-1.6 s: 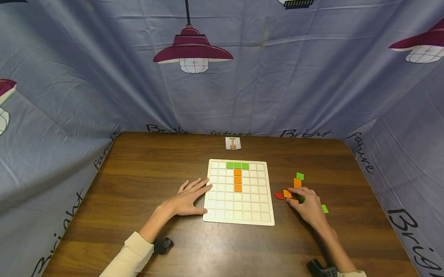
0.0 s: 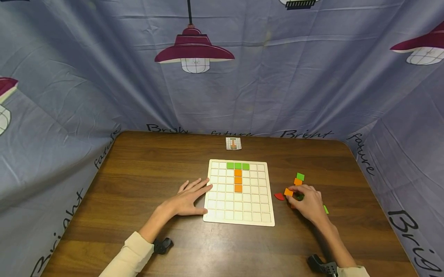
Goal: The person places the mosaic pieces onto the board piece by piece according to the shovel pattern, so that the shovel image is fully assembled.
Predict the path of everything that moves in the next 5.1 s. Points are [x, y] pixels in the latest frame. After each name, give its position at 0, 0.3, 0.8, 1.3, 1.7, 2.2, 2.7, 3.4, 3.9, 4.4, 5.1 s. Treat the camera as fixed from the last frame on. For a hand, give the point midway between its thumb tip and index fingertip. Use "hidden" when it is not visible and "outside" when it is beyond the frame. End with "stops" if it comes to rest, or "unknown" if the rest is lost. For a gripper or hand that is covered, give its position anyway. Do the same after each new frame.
orange square tile: [289, 192] [280, 190] [260, 190] [242, 194] [240, 196] stops
right hand: [292, 194] [285, 191] [264, 191] [245, 197] [243, 198] [242, 198] [241, 198] [241, 199] [269, 192] [302, 188] [302, 191]

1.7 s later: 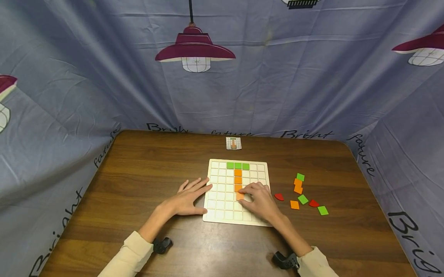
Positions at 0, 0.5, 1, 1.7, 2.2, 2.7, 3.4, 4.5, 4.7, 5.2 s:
orange square tile: [298, 190] [298, 190] [298, 190] [298, 190] [298, 190] [297, 189] [297, 189] [262, 194] [255, 195] [249, 198]
right hand: [243, 198] [242, 198] [241, 198] [241, 199] [269, 192] [303, 188] [302, 191] [266, 195] [259, 197] [252, 199]

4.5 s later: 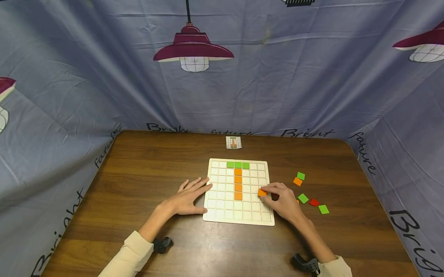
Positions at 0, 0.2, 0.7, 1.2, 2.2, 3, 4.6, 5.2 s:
orange square tile: [262, 193] [255, 194] [249, 197] stops
orange square tile: [295, 204] [295, 204] [295, 204] [295, 204] [295, 204] [294, 203] [240, 195] [230, 195]
right hand: [266, 194] [259, 196] [252, 199] [250, 199] [294, 201] [300, 205] [245, 196] [234, 196]

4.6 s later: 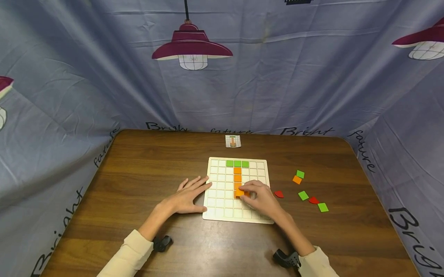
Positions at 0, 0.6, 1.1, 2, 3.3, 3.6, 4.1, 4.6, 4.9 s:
orange square tile: [239, 193] [229, 193] stops
orange square tile: [297, 180] [297, 180] [297, 180] [297, 180] [297, 179] [296, 179] [269, 186] [245, 201] [241, 204]
right hand: [244, 194] [234, 194] [233, 195] [260, 187] [303, 182] [302, 181] [275, 187] [250, 203] [245, 205]

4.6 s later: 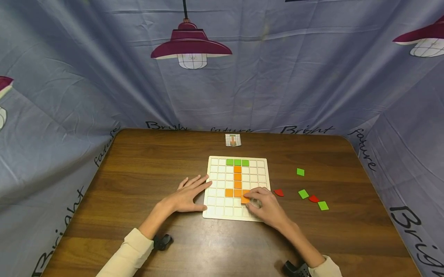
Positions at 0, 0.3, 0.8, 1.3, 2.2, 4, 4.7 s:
green square tile: [303, 194] [303, 194] [303, 194] [303, 194] [303, 194] [298, 192] [273, 195]
right hand: [250, 201] [245, 204] [242, 204] [242, 205] [296, 194] [305, 195] [278, 196]

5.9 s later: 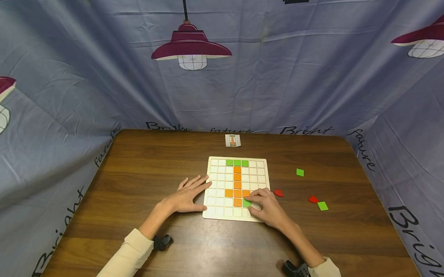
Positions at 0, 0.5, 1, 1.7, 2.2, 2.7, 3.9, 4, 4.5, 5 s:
green square tile: [323, 205] [323, 205] [323, 205] [322, 206] [323, 206] [315, 202] [240, 197] [238, 198] [231, 201] [229, 202]
right hand: [251, 205] [253, 204] [289, 202] [329, 210] [330, 209] [321, 204] [246, 199] [243, 200] [237, 202] [233, 203]

